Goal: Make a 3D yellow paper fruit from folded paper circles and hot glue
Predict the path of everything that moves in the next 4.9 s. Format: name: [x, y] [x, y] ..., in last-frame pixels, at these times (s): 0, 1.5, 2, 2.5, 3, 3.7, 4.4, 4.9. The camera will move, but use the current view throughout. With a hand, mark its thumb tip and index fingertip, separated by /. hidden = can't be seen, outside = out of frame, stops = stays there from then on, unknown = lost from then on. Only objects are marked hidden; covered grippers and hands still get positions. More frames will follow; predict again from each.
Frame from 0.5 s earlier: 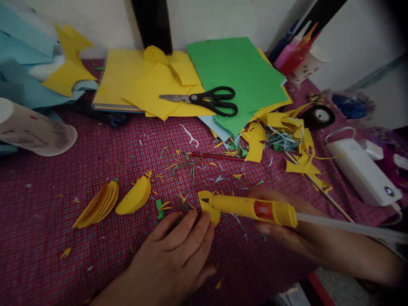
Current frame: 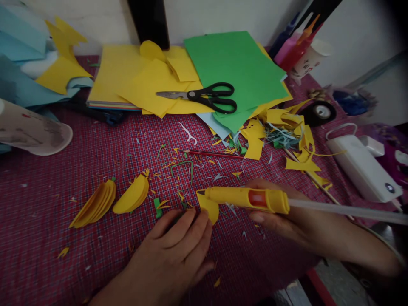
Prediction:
yellow hot glue gun: [247, 198] [265, 203] [251, 193] [267, 201] [252, 193] [277, 211] [275, 215] [273, 233]
left hand: [215, 257]/[214, 227] [211, 251]/[210, 233] [213, 250]/[211, 232] [213, 247]/[210, 232] [212, 247]/[210, 231] [212, 248]/[211, 233] [211, 247]/[211, 232] [204, 242]/[207, 231]
right hand: [250, 216]/[246, 211] [270, 225]/[261, 222] [255, 212]/[252, 212] [272, 219]/[268, 218] [257, 212]/[251, 207] [282, 233]/[274, 226] [276, 239]/[272, 233] [271, 255]/[266, 243]

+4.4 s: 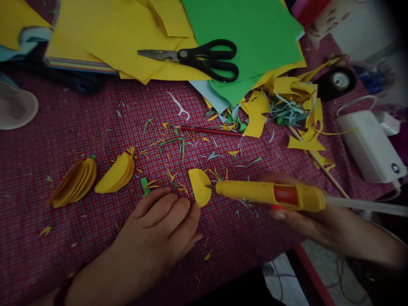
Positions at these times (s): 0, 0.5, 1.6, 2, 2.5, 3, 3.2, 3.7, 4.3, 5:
yellow hot glue gun: [271, 194] [265, 212] [251, 179] [263, 203] [259, 190] [257, 190] [261, 202] [258, 200] [259, 178] [288, 192]
folded yellow paper circle: [200, 187] [200, 187] [200, 187] [200, 187] [200, 187] [200, 187] [200, 187] [200, 187] [202, 144] [205, 144]
left hand: [200, 225]/[202, 210] [193, 221]/[197, 210] [190, 220]/[197, 210] [192, 220]/[197, 210] [192, 218]/[197, 210] [192, 219]/[198, 210] [190, 218]/[196, 211] [191, 218]/[197, 210] [189, 225]/[196, 214] [194, 150]/[194, 152]
right hand: [269, 217]/[266, 212] [262, 233]/[258, 221] [254, 201]/[249, 196] [271, 222]/[264, 216] [262, 209]/[254, 203] [265, 211]/[259, 207] [270, 223]/[267, 221] [266, 222]/[263, 220] [255, 202]/[246, 178] [288, 201]/[287, 183]

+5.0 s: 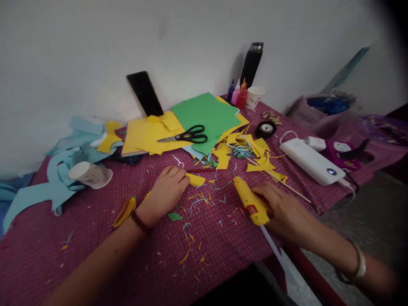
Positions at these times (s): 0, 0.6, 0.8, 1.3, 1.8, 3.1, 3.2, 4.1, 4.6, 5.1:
yellow hot glue gun: [251, 201] [253, 189] [252, 185] stops
folded yellow paper circle: [196, 179] [194, 212] [194, 212] [194, 212] [194, 212] [194, 212] [194, 212] [194, 212] [194, 212] [196, 209]
folded yellow paper circle: [146, 204] [146, 204] [146, 204] [146, 199] [146, 218] [200, 237] [200, 237] [193, 239] [216, 220] [218, 219]
folded yellow paper circle: hidden hidden hidden hidden [129, 206] [137, 207] stops
left hand: [188, 183]/[189, 185] [185, 233]/[178, 245] [136, 232]/[130, 242] [139, 209]/[141, 214] [130, 228]/[132, 235] [180, 239]/[185, 254] [190, 251]/[188, 260] [186, 244]/[190, 239] [174, 209]/[172, 213] [194, 209]/[191, 207]
right hand: [255, 210]/[249, 196] [262, 197]/[254, 185] [262, 187]/[250, 179] [254, 225]/[241, 210] [154, 222]/[154, 227] [200, 232]/[211, 234] [200, 234]/[210, 236] [202, 237]/[200, 231] [219, 219]/[223, 222] [220, 218]/[224, 221]

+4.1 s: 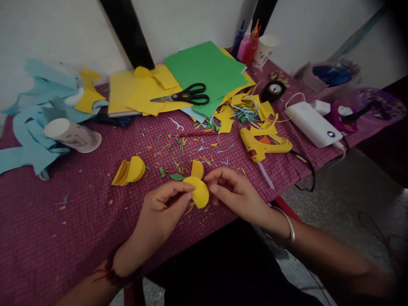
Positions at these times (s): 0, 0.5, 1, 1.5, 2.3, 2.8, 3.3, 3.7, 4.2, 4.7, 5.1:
folded yellow paper circle: [198, 169] [198, 169] [198, 168] [199, 173] [193, 181] [182, 177] [189, 181] stops
folded yellow paper circle: [198, 192] [219, 176] [222, 173] [219, 171] [207, 181] [189, 178] [190, 180] stops
left hand: [193, 196]/[196, 191] [177, 167]/[175, 172] [197, 169]/[193, 168] [191, 164]/[191, 160] [189, 178]/[189, 169] [178, 178]/[178, 160] [179, 180]/[179, 159] [179, 180]/[179, 160] [180, 180]/[187, 172] [180, 181]/[188, 174] [182, 183]/[190, 178]
right hand: [208, 189]/[206, 184] [223, 175]/[227, 178] [225, 174]/[228, 177] [222, 169]/[225, 168] [209, 176]/[213, 180] [193, 174]/[204, 179] [192, 177]/[204, 179] [192, 176]/[204, 178] [192, 176]/[202, 178] [190, 176]/[203, 178] [191, 171]/[191, 167]

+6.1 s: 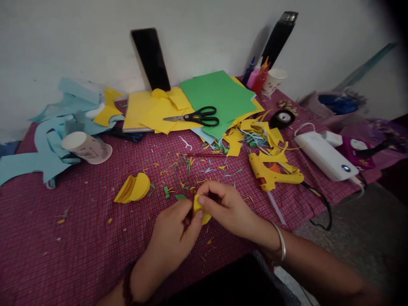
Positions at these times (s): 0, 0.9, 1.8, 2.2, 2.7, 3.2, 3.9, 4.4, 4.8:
folded yellow paper circle: [201, 210] [212, 207] [206, 206] [214, 209] [206, 221] [213, 207] [213, 203] [209, 212] [198, 208]
folded yellow paper circle: [202, 211] [213, 207] [206, 206] [214, 209] [206, 221] [214, 207] [215, 203] [210, 213] [199, 208]
left hand: [201, 211]/[195, 223] [191, 215]/[197, 213] [199, 216]/[195, 232] [197, 219]/[196, 231] [203, 212]/[202, 226] [198, 222]/[197, 223] [209, 219]/[207, 230] [205, 207]/[198, 221] [194, 199]/[192, 219]
right hand: [199, 198]/[199, 203] [206, 184]/[211, 190] [206, 190]/[205, 195] [210, 185]/[212, 193] [202, 200]/[204, 207] [211, 184]/[214, 191] [210, 183]/[210, 193] [205, 193]/[208, 197] [194, 218]/[202, 214]

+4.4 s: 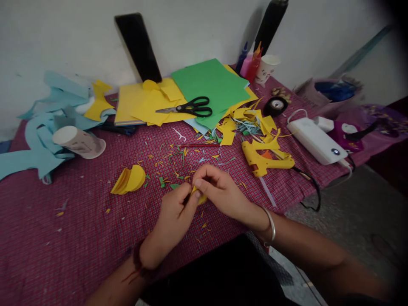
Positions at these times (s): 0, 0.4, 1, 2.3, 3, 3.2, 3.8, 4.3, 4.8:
yellow hot glue gun: [259, 160] [259, 160] [259, 160] [259, 160] [258, 158] [286, 161] [212, 225] [208, 221] [207, 222]
folded yellow paper circle: [200, 196] [190, 193] [195, 199] [160, 198] [160, 198] hidden hidden hidden hidden
folded yellow paper circle: [201, 197] [191, 193] [196, 199] [160, 198] [160, 198] hidden hidden hidden hidden
folded yellow paper circle: [136, 178] [136, 178] [136, 178] [197, 201] [192, 189] [183, 196] [164, 188] [173, 188] [175, 187]
left hand: [198, 193]/[192, 207] [186, 186]/[186, 205] [199, 204]/[191, 219] [196, 217]/[193, 208] [190, 193]/[186, 195] [184, 195]/[176, 198] [165, 192]/[162, 196] [172, 196]/[175, 198] [171, 196]/[176, 196]
right hand: [196, 179]/[199, 184] [186, 203]/[195, 199] [193, 186]/[200, 197] [201, 201]/[198, 184] [269, 169]/[255, 153] [273, 172]/[271, 147] [205, 232]/[197, 208] [202, 230]/[193, 203] [201, 231]/[193, 202]

